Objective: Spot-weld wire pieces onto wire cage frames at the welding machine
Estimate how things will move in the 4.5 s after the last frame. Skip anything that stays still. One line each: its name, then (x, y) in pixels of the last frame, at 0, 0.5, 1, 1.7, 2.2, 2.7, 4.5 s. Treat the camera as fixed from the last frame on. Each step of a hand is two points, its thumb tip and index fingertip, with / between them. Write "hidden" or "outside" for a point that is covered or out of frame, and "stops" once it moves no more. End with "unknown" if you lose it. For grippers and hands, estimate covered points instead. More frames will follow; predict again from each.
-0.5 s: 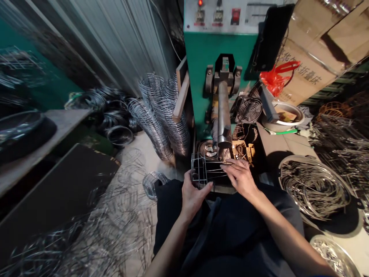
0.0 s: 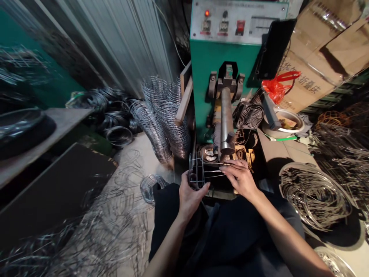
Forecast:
wire cage frame: (205, 171) (205, 169) (207, 160) (225, 230) (227, 227) (220, 218) (206, 182)
left hand: (208, 183)/(193, 172) (207, 180)/(193, 170) (207, 174)/(193, 160) (206, 223)/(200, 216) (214, 255)/(214, 241) (214, 228)/(211, 220) (198, 178)/(192, 176)
right hand: (225, 172)/(220, 170) (224, 169)/(220, 168) (231, 163)/(226, 162) (313, 209)/(312, 207) (320, 273)/(321, 275) unknown

